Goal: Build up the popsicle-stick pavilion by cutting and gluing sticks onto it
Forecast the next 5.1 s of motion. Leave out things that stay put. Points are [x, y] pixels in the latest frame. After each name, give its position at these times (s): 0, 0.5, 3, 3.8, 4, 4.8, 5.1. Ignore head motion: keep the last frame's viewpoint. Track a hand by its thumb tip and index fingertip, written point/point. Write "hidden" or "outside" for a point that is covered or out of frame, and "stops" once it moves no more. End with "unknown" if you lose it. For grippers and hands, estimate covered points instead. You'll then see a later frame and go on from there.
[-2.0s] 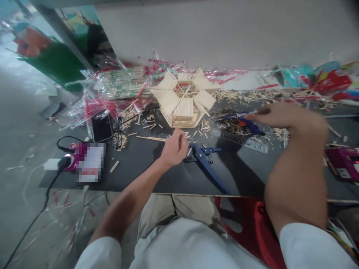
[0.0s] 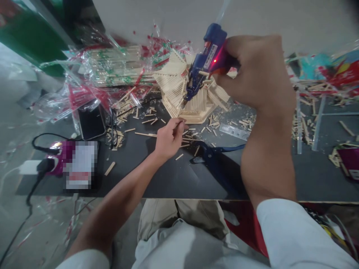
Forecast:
blue hot glue gun: [206, 60] [210, 59] hidden [265, 111] stops
short wooden stick: [180, 111] [181, 109] hidden [176, 120] [177, 119] [180, 106] [179, 108]
left hand: [183, 123]/[185, 124] [182, 121]/[183, 122] [189, 127]/[179, 133] [178, 116]/[170, 128] [178, 112]/[174, 127] [181, 114]/[179, 109] [181, 115]/[179, 111]
right hand: [220, 73]/[214, 70] [221, 73]/[214, 70] [216, 108]/[215, 100] [179, 123]/[174, 125] [181, 121]/[176, 125] [191, 106]/[188, 109] [185, 110]/[183, 113]

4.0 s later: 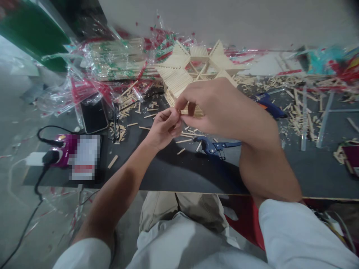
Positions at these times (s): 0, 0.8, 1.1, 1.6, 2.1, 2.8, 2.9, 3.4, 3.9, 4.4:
short wooden stick: [180, 112] [183, 99] [182, 101] [182, 101] [182, 101] [181, 99] stops
left hand: [181, 104]/[176, 121] [184, 107]/[181, 103] [184, 108]/[182, 104] [189, 110]/[183, 107] [186, 108]/[184, 110] [184, 107]/[182, 109] [183, 107]/[181, 108] [184, 105]/[178, 108] stops
right hand: [184, 114]/[178, 118] [194, 99]/[191, 102] [188, 102]/[186, 106] [186, 93]/[185, 98] [184, 97]/[186, 100] [181, 97]/[185, 98] [181, 96]/[186, 97] [182, 95]/[186, 97] [181, 98]/[186, 100] [179, 101]/[186, 101]

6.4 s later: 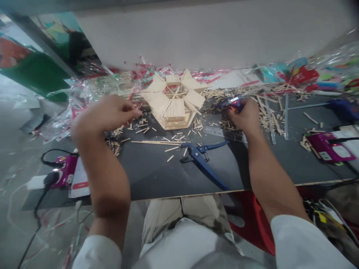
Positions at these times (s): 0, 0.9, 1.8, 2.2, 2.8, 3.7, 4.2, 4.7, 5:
blue hot glue gun: [233, 105] [228, 106] [226, 108] [225, 107] [225, 105] [241, 115] stops
long wooden stick: [168, 143] [168, 143] hidden hidden [210, 127] [195, 136] [189, 133] stops
left hand: [141, 113]/[131, 124] [201, 155]/[207, 153] [165, 139]/[170, 139] [166, 137]/[170, 139] [200, 141]/[200, 141] [200, 135]/[198, 142] [197, 123]/[194, 132] [194, 119]/[194, 129] [193, 118]/[195, 129]

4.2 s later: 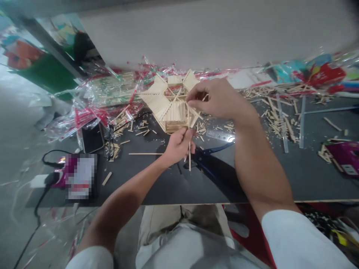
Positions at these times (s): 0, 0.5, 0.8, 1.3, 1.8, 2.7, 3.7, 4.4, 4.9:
blue-handled cutter: [204, 156] [204, 156] [204, 156] [204, 156] [204, 156] [204, 156] [203, 155] [197, 154] [193, 155]
long wooden stick: [189, 137] [188, 139] [188, 138] [188, 138] [188, 138] [183, 141] [174, 156] [174, 155] [178, 152]
left hand: [197, 127]/[195, 137] [194, 123]/[195, 134] [193, 122]/[195, 134] [188, 124]/[192, 131] [189, 123]/[185, 129] [186, 126]/[187, 128] [179, 146]/[185, 143] [181, 147]/[183, 142] [182, 149]/[179, 145]
right hand: [190, 103]/[187, 105] [189, 107]/[185, 107] [190, 109]/[187, 107] [188, 108]/[186, 106] [189, 107]/[186, 106] [193, 107]/[194, 105] [212, 170]/[210, 149] [196, 168]/[200, 167] [191, 167]/[198, 173]

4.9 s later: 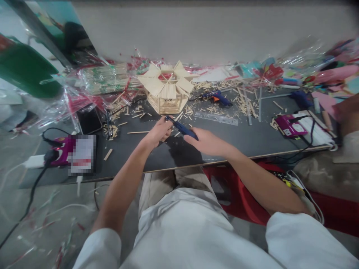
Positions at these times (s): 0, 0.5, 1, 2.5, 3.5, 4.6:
blue-handled cutter: [185, 130] [181, 129] [179, 133] [178, 152] [213, 131] [197, 133]
long wooden stick: [173, 126] [174, 124] [172, 128] [169, 148] hidden [194, 102]
left hand: [175, 123]/[173, 120] [174, 124]/[171, 121] [172, 133]/[165, 123] [166, 155]/[153, 138] [165, 134]/[165, 139] [189, 105]/[188, 108]
right hand: [184, 136]/[189, 141] [183, 130]/[189, 145] [182, 135]/[192, 151] [182, 154]/[195, 164] [216, 136]/[225, 131] [191, 105]/[196, 110]

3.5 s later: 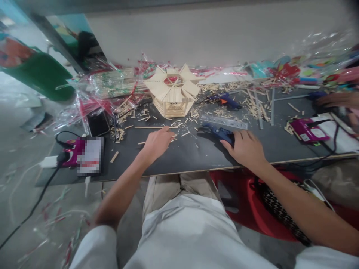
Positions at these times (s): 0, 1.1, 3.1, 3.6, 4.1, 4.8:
blue hot glue gun: [226, 101] [226, 101] [228, 82] [209, 60] [202, 66] [199, 68]
blue-handled cutter: [220, 134] [203, 136] stops
left hand: [170, 138]/[170, 142] [194, 109]/[193, 112] [164, 98]/[159, 83] [162, 103]/[161, 88] [164, 103]/[162, 90] [166, 102]/[162, 92]
right hand: [223, 140]/[233, 135] [197, 110]/[202, 114] [225, 93]/[234, 95] [210, 75]/[212, 65] [205, 77]/[206, 68] [204, 78]/[203, 69]

